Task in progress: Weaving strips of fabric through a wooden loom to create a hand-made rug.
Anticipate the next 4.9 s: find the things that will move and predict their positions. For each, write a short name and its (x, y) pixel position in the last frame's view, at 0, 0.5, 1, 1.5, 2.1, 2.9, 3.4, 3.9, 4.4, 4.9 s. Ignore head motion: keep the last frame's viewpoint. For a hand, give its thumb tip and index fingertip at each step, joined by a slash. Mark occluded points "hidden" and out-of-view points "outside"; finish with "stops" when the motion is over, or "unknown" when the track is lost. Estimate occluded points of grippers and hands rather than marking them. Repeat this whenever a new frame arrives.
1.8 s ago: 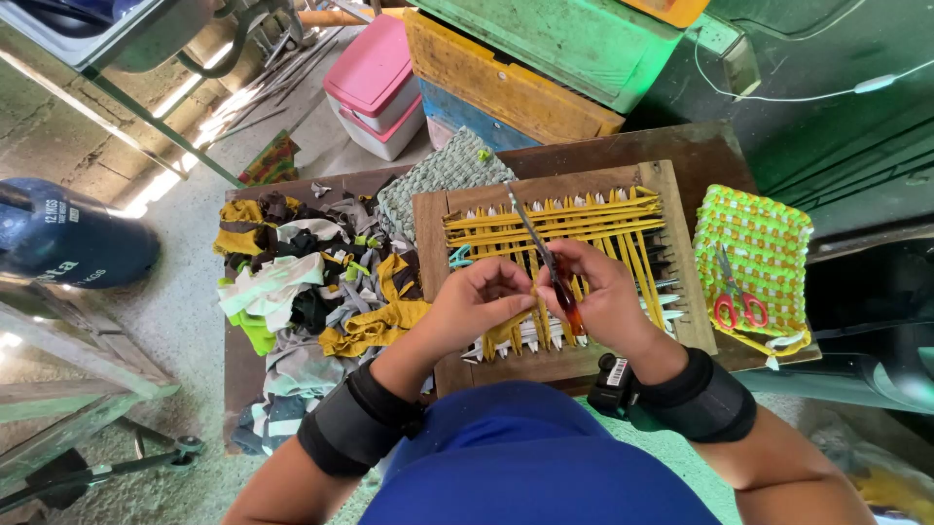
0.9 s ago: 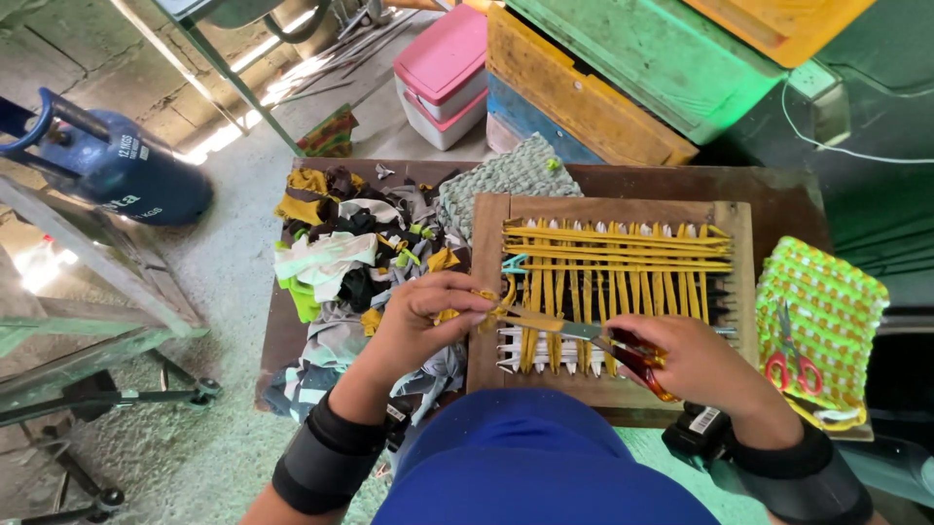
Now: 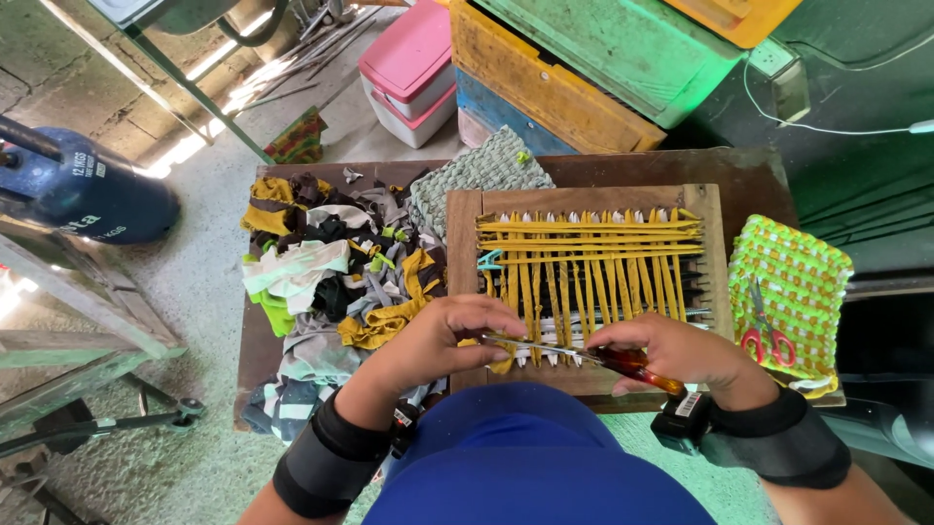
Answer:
large scissors with amber handles: (584, 354) (570, 353) (566, 357) (609, 299) (610, 277) (535, 330) (495, 334) stops
long yellow fabric strip: (489, 350) (490, 354) (491, 356) (420, 303) (411, 309) (474, 362) (538, 346) (450, 294) (461, 360) (484, 320)
left hand: (501, 361)/(522, 333) (498, 364)/(518, 337) (498, 366)/(522, 334) (370, 276)/(362, 220) (474, 322)/(473, 293) (465, 393)/(461, 382) (514, 393)/(525, 378) (304, 309)/(312, 294) (432, 377)/(451, 360) (342, 317)/(358, 299)
right hand: (616, 400)/(587, 350) (604, 399)/(581, 352) (598, 404)/(574, 355) (624, 360)/(625, 300) (628, 330)/(628, 295) (583, 352)/(563, 336) (560, 340)/(537, 321) (621, 269)/(619, 258) (518, 361)/(501, 311) (631, 345)/(618, 325)

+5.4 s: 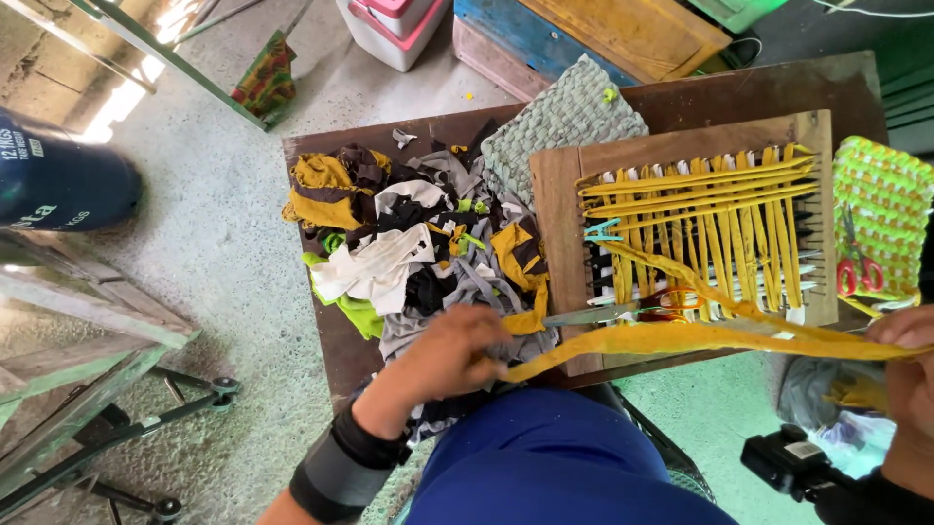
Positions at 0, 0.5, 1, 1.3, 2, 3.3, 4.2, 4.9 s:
long yellow fabric strip: (671, 338) (689, 331) (690, 336) (681, 336) (647, 335) (747, 305) (782, 289) (661, 311)
white fabric strip: (375, 265) (437, 253) (417, 264) stops
left hand: (501, 380)/(511, 350) (423, 240)/(423, 217) (484, 319)/(489, 307) (472, 290)/(479, 276) (606, 305)/(614, 278) (658, 337)/(669, 307) (771, 343)/(757, 332) (566, 402)/(556, 392)
right hand: outside/(905, 353) (863, 316)/(845, 315) (805, 328)/(786, 320) (789, 345)/(772, 336) (647, 294)/(649, 265) (813, 202)/(809, 196) (806, 218)/(805, 219) (767, 218)/(757, 225)

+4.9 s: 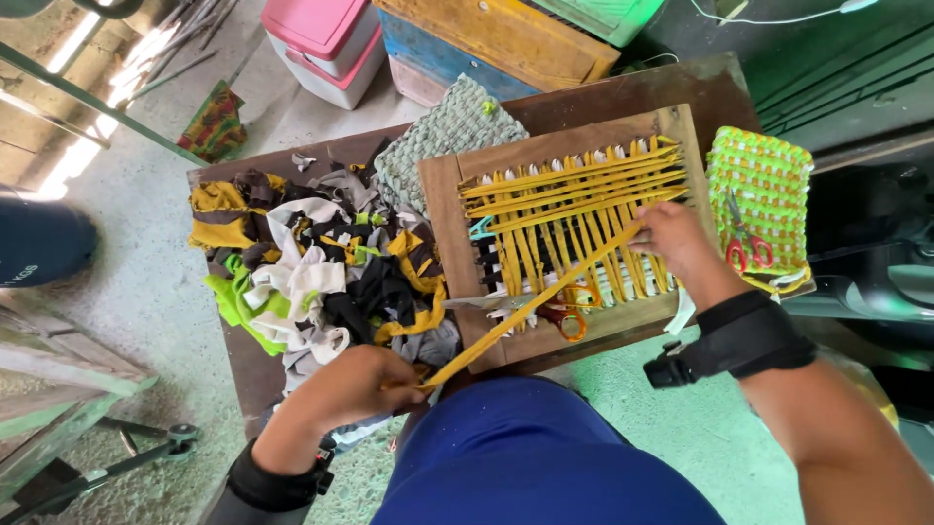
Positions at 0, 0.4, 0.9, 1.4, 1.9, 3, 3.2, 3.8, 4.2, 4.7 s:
large scissors with amber handles: (522, 305) (522, 305) (522, 305) (522, 305) (522, 305) (522, 305) (533, 299) (476, 242) (405, 224) (393, 225)
long yellow fabric strip: (533, 303) (480, 314) (446, 315) (454, 320) (467, 316) (583, 283) (614, 297) (578, 248) (563, 245) (599, 238)
left hand: (419, 395)/(416, 387) (444, 328)/(422, 338) (470, 260)/(464, 267) (460, 250)/(451, 251) (455, 259)/(450, 251) (497, 299)/(489, 287) (492, 307)/(503, 284) (437, 263)/(440, 244) (399, 278)/(394, 235) (550, 279)/(551, 270)
right hand: (643, 207)/(636, 215) (494, 260)/(488, 265) (441, 292)/(450, 301) (486, 252)/(507, 266) (494, 255)/(508, 264) (673, 199)/(685, 225) (691, 230)/(693, 244) (695, 196)/(697, 193) (694, 215)/(692, 207) (668, 212)/(675, 212)

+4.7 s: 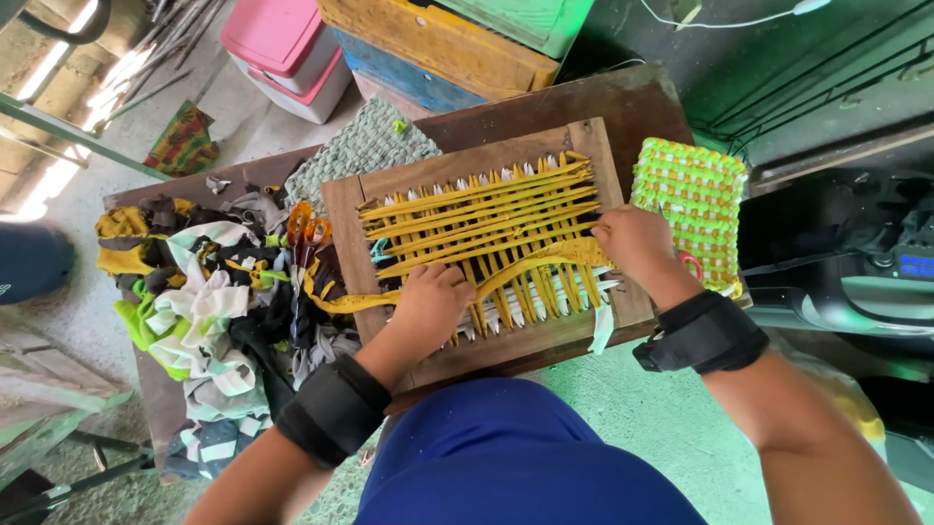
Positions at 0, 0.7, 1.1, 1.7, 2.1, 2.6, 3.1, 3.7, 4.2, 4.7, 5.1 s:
long yellow fabric strip: (533, 258) (426, 333) (333, 347) (347, 332) (390, 315) (404, 351) (485, 318) (589, 295) (626, 279) (596, 297) (580, 305)
left hand: (468, 304)/(471, 294) (284, 423)/(305, 413) (282, 408)/(267, 422) (402, 284)/(396, 287) (396, 287)/(389, 281) (391, 285)/(386, 279) (423, 341)/(418, 317) (497, 338)/(492, 332) (596, 294)/(608, 259) (602, 267)/(612, 238) (589, 269)/(597, 260)
right hand: (597, 232)/(606, 232) (538, 250)/(535, 256) (410, 283)/(412, 293) (382, 333)/(396, 339) (420, 307)/(418, 309) (441, 293)/(459, 310) (523, 271)/(520, 282) (633, 219)/(635, 229) (645, 228)/(651, 235) (630, 248)/(634, 248) (599, 288)/(603, 287)

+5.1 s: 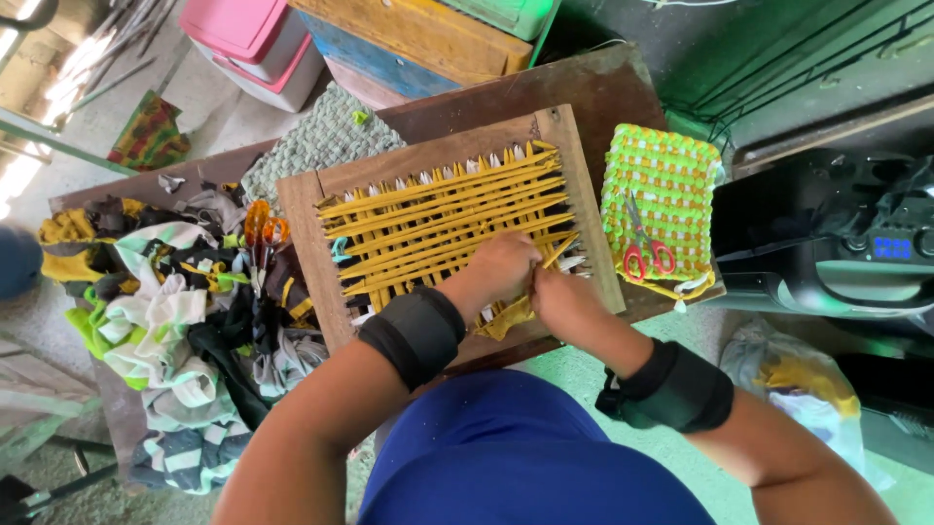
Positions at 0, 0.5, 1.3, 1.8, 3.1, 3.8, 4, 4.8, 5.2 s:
long yellow fabric strip: (518, 309) (392, 340) (365, 331) (381, 324) (400, 375) (257, 395) (263, 394) (336, 343) (327, 350)
teal clothespin: (341, 251) (341, 251) (417, 217) (592, 248) (568, 240) stops
gray fabric strip: hidden hidden hidden hidden hidden hidden (251, 370) (251, 370) (295, 407)
left hand: (528, 271)/(537, 261) (424, 312)/(430, 316) (348, 351)/(349, 353) (335, 348)/(344, 341) (390, 385)/(395, 369) (288, 393)/(284, 397) (289, 401)/(289, 399) (175, 372)/(168, 349) (307, 437)/(319, 421)
right hand: (535, 292)/(541, 290) (396, 358)/(412, 347) (419, 232)/(410, 209) (604, 263)/(605, 242) (469, 352)/(451, 332) (332, 376)/(322, 361) (341, 373)/(334, 361) (379, 347)/(360, 325) (386, 353)/(369, 346)

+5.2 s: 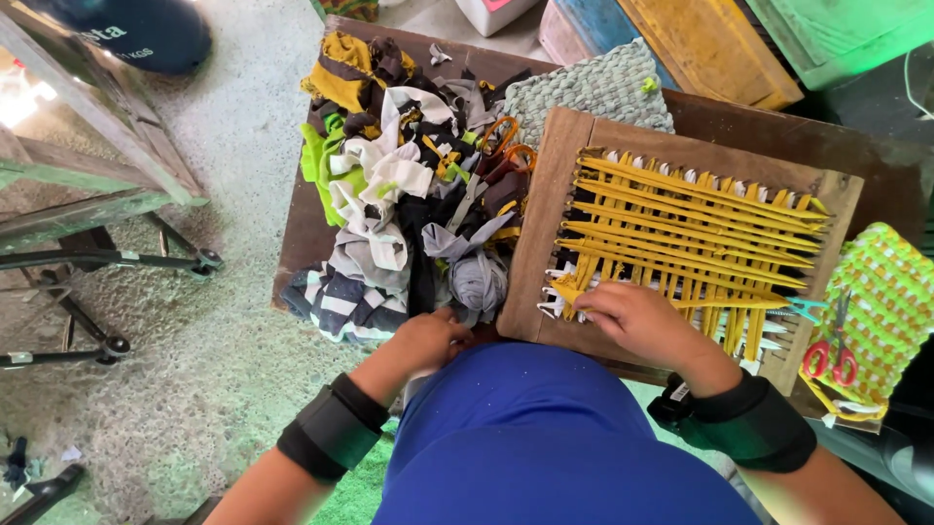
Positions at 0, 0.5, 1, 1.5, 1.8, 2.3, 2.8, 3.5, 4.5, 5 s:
long yellow fabric strip: (572, 293) (572, 312) (698, 298) stops
gray fabric strip: (460, 318) (537, 331) (593, 341) (604, 269) (599, 274) (572, 304) (505, 313) stops
white fabric strip: (387, 171) (387, 171) (387, 171) (387, 171) (387, 171) (387, 171) (390, 158) (460, 250) (672, 269) (553, 283)
left hand: (458, 349)/(469, 340) (534, 345)/(556, 336) (559, 365)/(602, 342) (464, 300)/(472, 287) (467, 319)/(470, 310) (536, 320)/(547, 303) (411, 187)/(416, 176) (595, 297)/(602, 273) (430, 272)/(428, 254) (466, 244)/(448, 213)
right hand: (595, 321)/(578, 305) (567, 331)/(542, 289) (570, 352)/(564, 334) (722, 257)/(709, 248) (707, 249)/(703, 237) (590, 323)/(586, 315) (616, 311)/(610, 270) (599, 311)/(592, 288) outside/(910, 292) (652, 297)/(668, 296)

